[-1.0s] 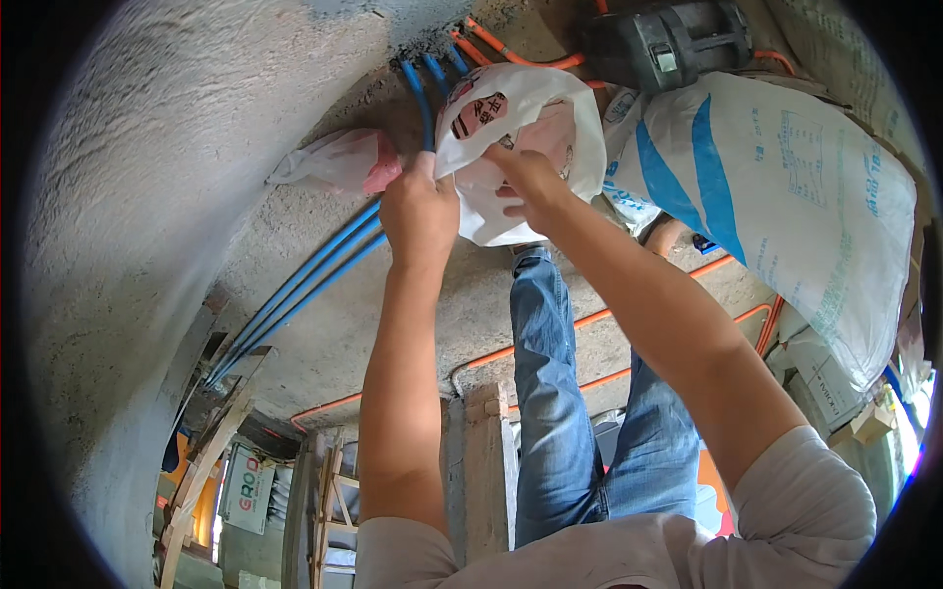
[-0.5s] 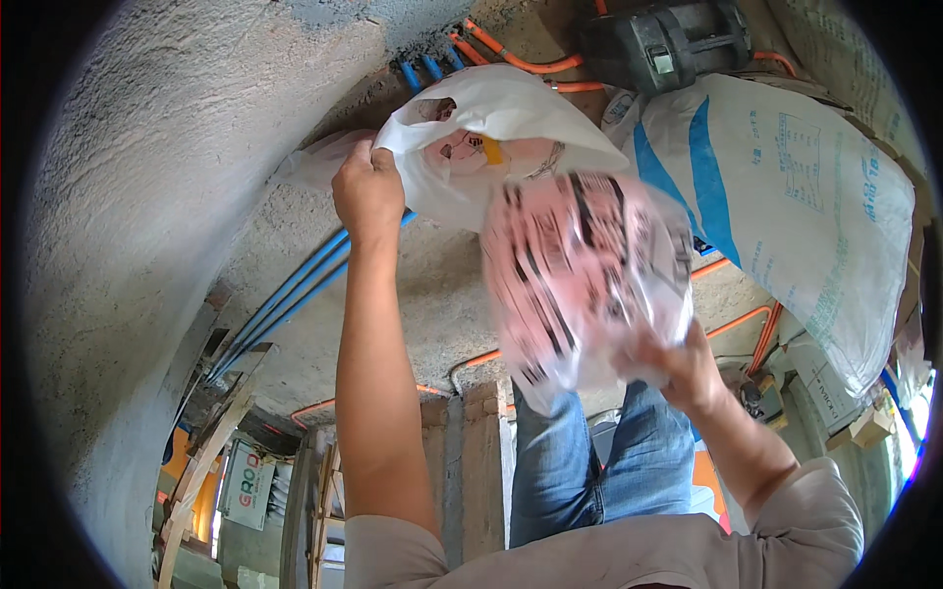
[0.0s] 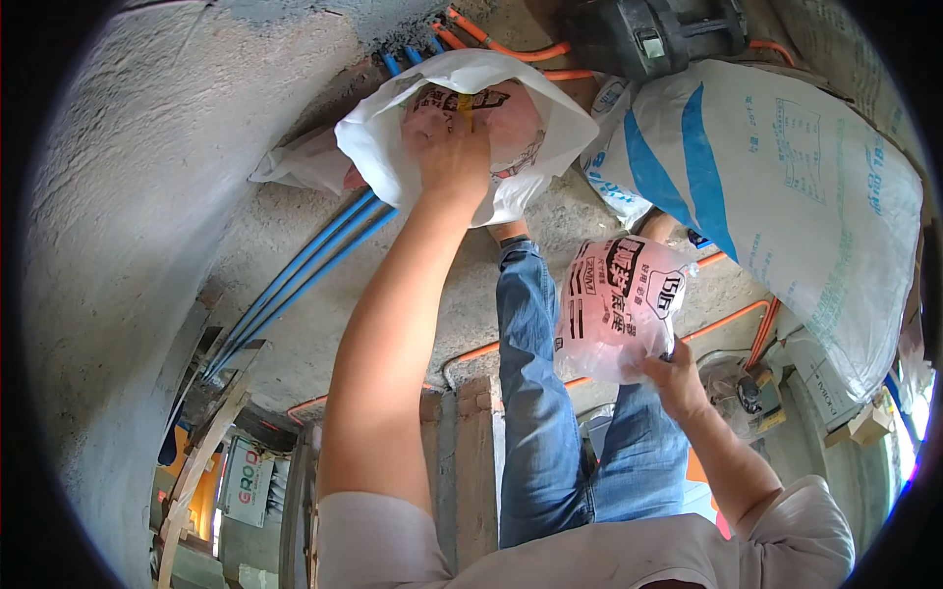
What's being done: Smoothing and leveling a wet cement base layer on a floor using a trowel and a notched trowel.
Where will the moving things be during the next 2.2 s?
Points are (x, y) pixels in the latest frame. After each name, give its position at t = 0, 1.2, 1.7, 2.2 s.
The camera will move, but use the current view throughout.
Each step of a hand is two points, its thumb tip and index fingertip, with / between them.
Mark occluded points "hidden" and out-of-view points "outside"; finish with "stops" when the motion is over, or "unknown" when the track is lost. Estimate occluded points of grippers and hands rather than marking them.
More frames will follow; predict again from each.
white plastic shopping bag: (466, 135) (446, 108) (472, 148) (501, 122)
pink printed plastic packet: (622, 306) (604, 286) (621, 293) (624, 278)
pink printed packet with yellow tape: (477, 121) (448, 69) (495, 228) (459, 171)
left hand: (476, 138)/(473, 121) (423, 95)/(405, 71) (462, 224)/(458, 219) (406, 188)/(405, 171)
right hand: (642, 363)/(637, 337) (639, 337)/(622, 315) (655, 338)/(643, 323) (657, 328)/(641, 308)

